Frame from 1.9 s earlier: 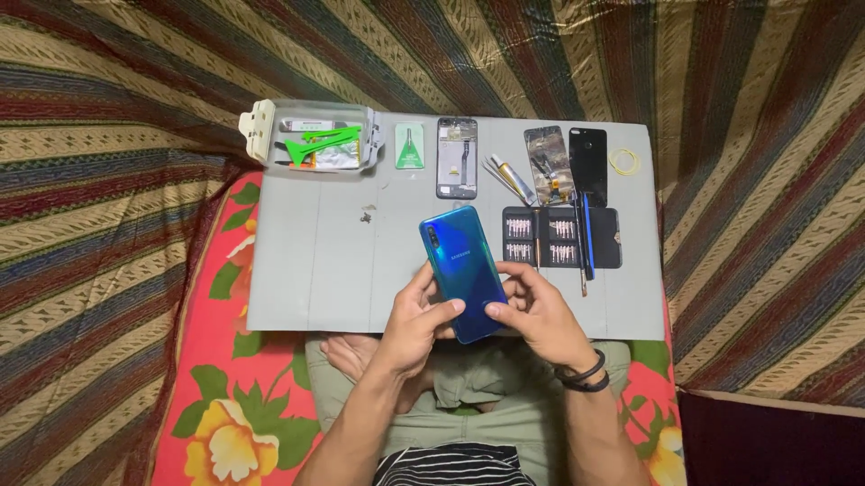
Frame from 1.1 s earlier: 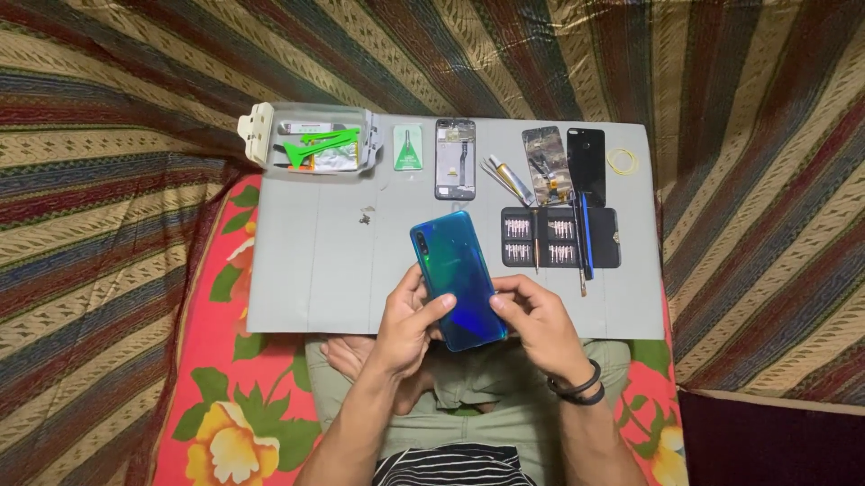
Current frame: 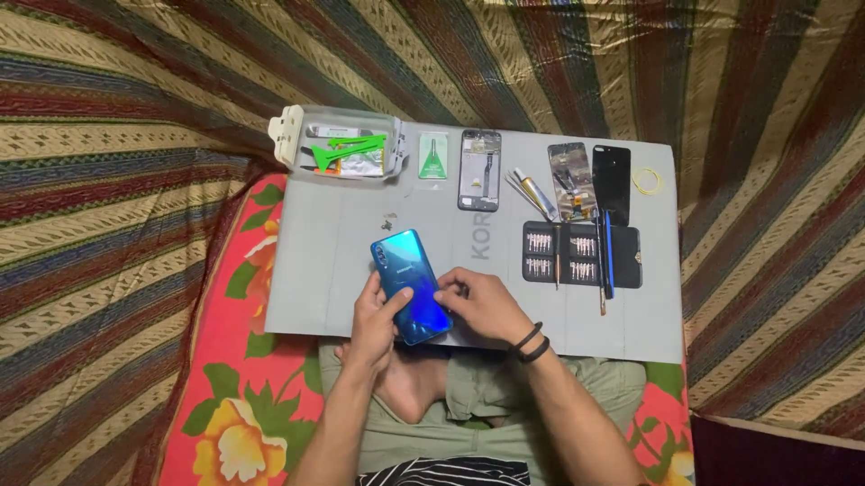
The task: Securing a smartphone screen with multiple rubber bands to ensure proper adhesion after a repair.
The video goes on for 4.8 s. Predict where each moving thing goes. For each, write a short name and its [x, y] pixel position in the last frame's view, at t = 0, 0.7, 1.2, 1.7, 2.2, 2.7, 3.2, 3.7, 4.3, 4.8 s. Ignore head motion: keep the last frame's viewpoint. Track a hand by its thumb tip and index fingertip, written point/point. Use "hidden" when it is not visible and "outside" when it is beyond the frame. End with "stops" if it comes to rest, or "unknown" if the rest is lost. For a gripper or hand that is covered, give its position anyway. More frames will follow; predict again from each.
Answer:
blue-green Samsung smartphone: [409, 286] [474, 291] [492, 294] [489, 300] [495, 305] [498, 310] [495, 309] [487, 310] [494, 311] [486, 305]
left hand: [421, 297]/[410, 273] [474, 295]/[467, 270] [500, 302]/[489, 275] [492, 305]/[486, 278] [501, 312]/[489, 283] [504, 318]/[492, 290] [497, 314]/[487, 286] [484, 309]/[484, 288] stops
right hand: [451, 301]/[450, 297] [497, 298]/[496, 295] [519, 305]/[516, 300] [521, 315]/[514, 304] [520, 310]/[520, 300] [520, 317]/[521, 312] [516, 327]/[520, 306] [547, 301]/[548, 291] [539, 308]/[522, 296] [556, 328]/[557, 300]

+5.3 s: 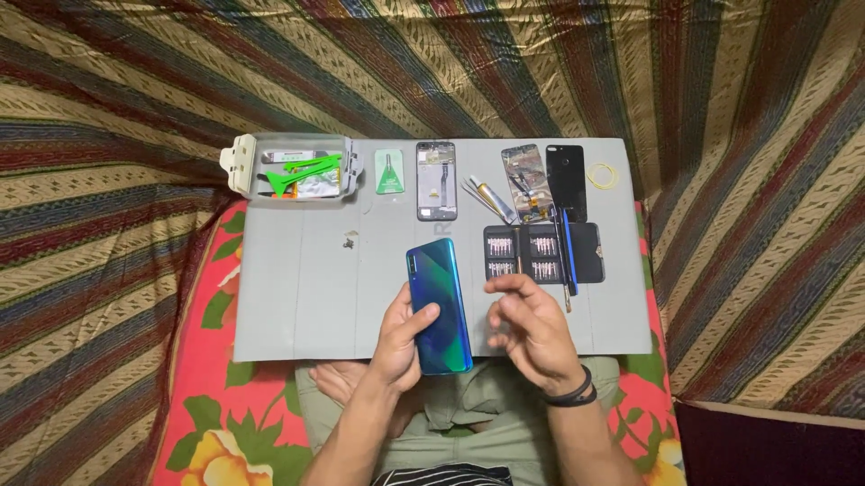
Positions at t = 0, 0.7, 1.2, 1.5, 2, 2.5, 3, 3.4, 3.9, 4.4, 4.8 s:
blue-green Samsung smartphone: [438, 306] [433, 305] [433, 304] [434, 306] [446, 307] [460, 314] [468, 333] [471, 338] [473, 345] [468, 343] [464, 342]
yellow rubber band: [603, 175] [603, 175] [593, 168] [597, 168] [648, 153] [512, 277] [490, 306] [486, 310] [484, 316] [458, 337] [445, 322]
left hand: [436, 308]/[432, 287] [433, 305]/[426, 285] [435, 306]/[427, 287] [434, 312]/[431, 281] [447, 319]/[440, 291] [455, 333]/[451, 300] [464, 354]/[467, 317] [469, 354]/[467, 312] [472, 345]/[469, 314] [466, 351]/[468, 321] [461, 346]/[461, 314]
right hand: [507, 299]/[497, 283] [606, 188]/[605, 187] [586, 187]/[590, 186] [611, 177]/[610, 179] [663, 150]/[669, 132] [502, 307]/[491, 264] [489, 320]/[485, 303] [491, 314]/[487, 300] [489, 318]/[486, 305] [473, 341]/[470, 299] [479, 333]/[473, 289]

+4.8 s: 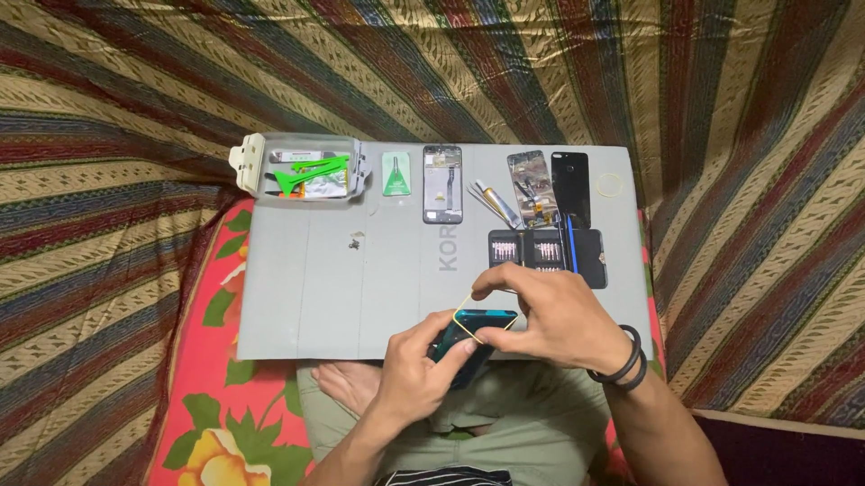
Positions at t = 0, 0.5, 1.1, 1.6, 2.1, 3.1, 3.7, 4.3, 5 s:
blue-green Samsung smartphone: [472, 344] [462, 341] [466, 346] [458, 344] [466, 336] [452, 338] [456, 343] [459, 340] [442, 330]
yellow rubber band: [464, 320] [477, 299] [508, 297] [522, 275] [465, 314] [456, 312] [451, 315] [454, 316] [485, 310]
left hand: [468, 348]/[468, 316] [458, 337]/[453, 308] [468, 339]/[464, 310] [456, 333]/[454, 306] [461, 340]/[447, 305] [455, 321]/[434, 299] [461, 326]/[444, 304] [463, 332]/[447, 305] [438, 316]/[431, 293]
right hand: [488, 335]/[481, 291] [504, 308]/[507, 296] [496, 303]/[497, 299] [529, 275]/[510, 246] [469, 344]/[474, 282] [494, 320]/[493, 313] [474, 319]/[474, 297] [474, 317]/[477, 281] [565, 305]/[557, 286]

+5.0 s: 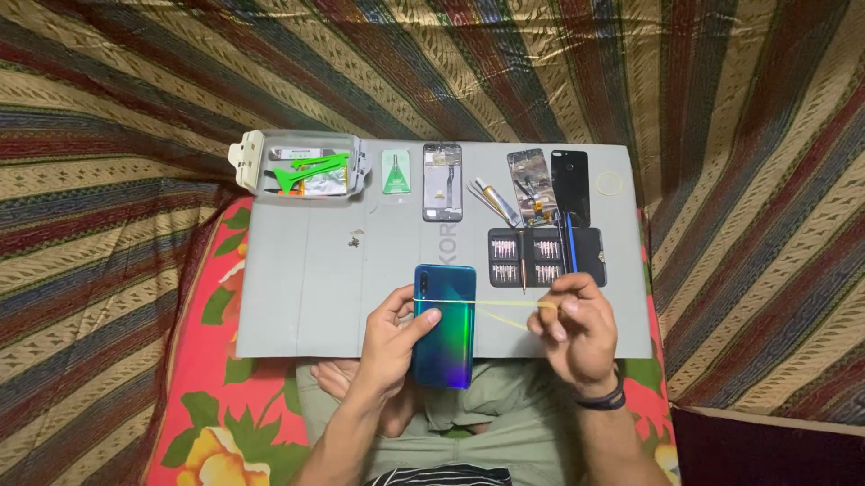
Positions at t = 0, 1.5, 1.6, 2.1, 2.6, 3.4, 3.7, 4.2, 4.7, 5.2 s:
blue-green Samsung smartphone: [443, 325] [456, 319] [454, 315] [447, 319] [449, 321] [466, 319] [449, 316] [450, 312] [450, 305] [463, 309]
yellow rubber band: [487, 305] [464, 317] [461, 312] [452, 299] [456, 302] [466, 300] [460, 296] [469, 301] [474, 297] [489, 313]
left hand: [439, 311]/[432, 288] [452, 324]/[449, 301] [448, 319]/[438, 294] [436, 311]/[428, 284] [439, 311]/[430, 284] [463, 327]/[448, 304] [445, 314]/[439, 305] [437, 317]/[438, 300] [437, 318]/[430, 294] [446, 330]/[439, 313]
right hand: [566, 301]/[558, 282] [449, 335]/[463, 285] [462, 328]/[477, 291] [487, 319]/[492, 293] [501, 338]/[498, 331] [479, 312]/[481, 325] [504, 310]/[506, 316] [513, 360]/[508, 344] [539, 332]/[553, 300] [537, 305]/[527, 268]

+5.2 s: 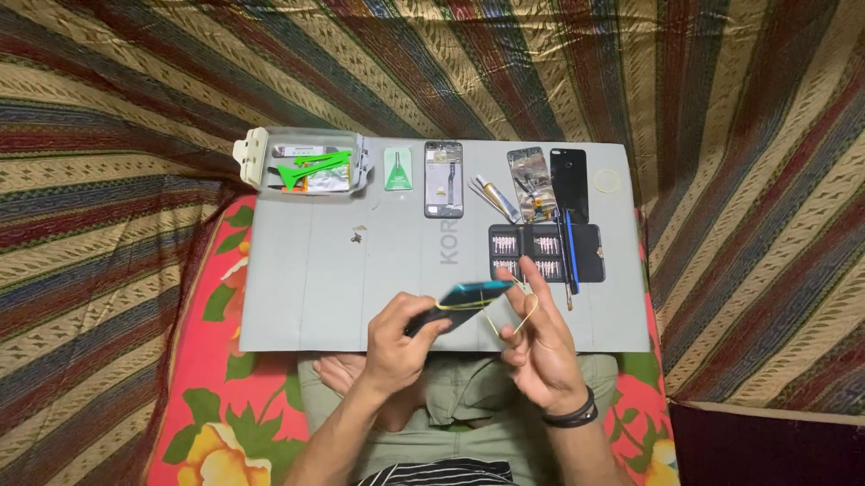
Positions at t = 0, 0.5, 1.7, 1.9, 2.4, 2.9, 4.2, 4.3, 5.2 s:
blue-green Samsung smartphone: [461, 304] [473, 322] [486, 302] [489, 304] [467, 299] [467, 306] [462, 301] [461, 302] [466, 306]
yellow rubber band: [487, 308] [492, 311] [483, 314] [481, 314] [469, 296] stops
left hand: [444, 325]/[438, 308] [435, 332]/[453, 315] [449, 324]/[451, 315] [451, 330]/[452, 320] [456, 319]/[451, 296] [460, 310]/[449, 285] [452, 308]/[440, 285] [454, 310]/[440, 285] [459, 314]/[448, 281]
right hand: [534, 299]/[524, 263] [512, 314]/[537, 259] [456, 321]/[449, 300] [462, 322]/[452, 301] [464, 333]/[464, 314] [493, 309]/[484, 302] [477, 308]/[477, 284] [474, 313]/[474, 293] [468, 311]/[460, 288]

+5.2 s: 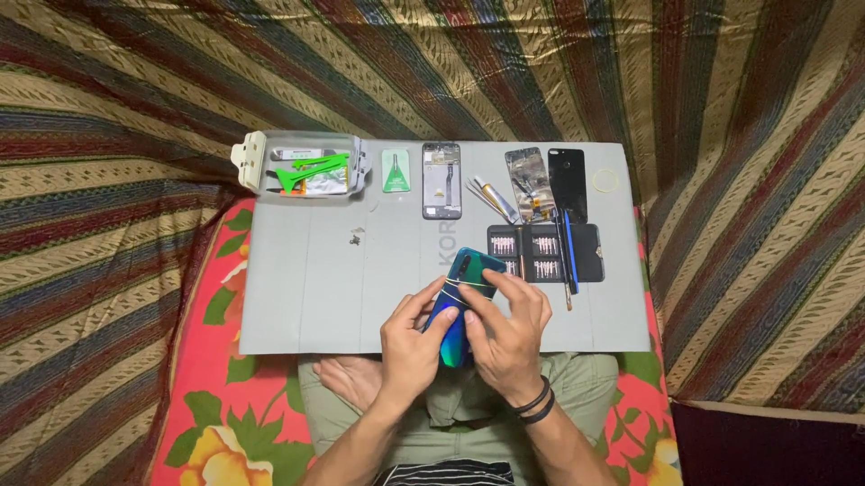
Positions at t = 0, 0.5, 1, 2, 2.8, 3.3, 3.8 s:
blue-green Samsung smartphone: [464, 305] [463, 307] [467, 313] [469, 312] [479, 323] [464, 300] [445, 283]
yellow rubber band: [464, 289] [468, 293] [471, 300] [473, 298] [486, 310] [459, 280] [430, 270]
left hand: [457, 313]/[445, 280] [451, 311]/[438, 279] [454, 313]/[444, 289] [454, 309]/[447, 292] [463, 317]/[453, 290] [450, 302]/[443, 279] [439, 298]/[415, 280]
right hand: [466, 309]/[456, 287] [503, 294]/[517, 263] [499, 279]/[494, 260] [495, 270]/[494, 261] [489, 279]/[486, 275] [515, 255]/[520, 229] [480, 307]/[495, 264]

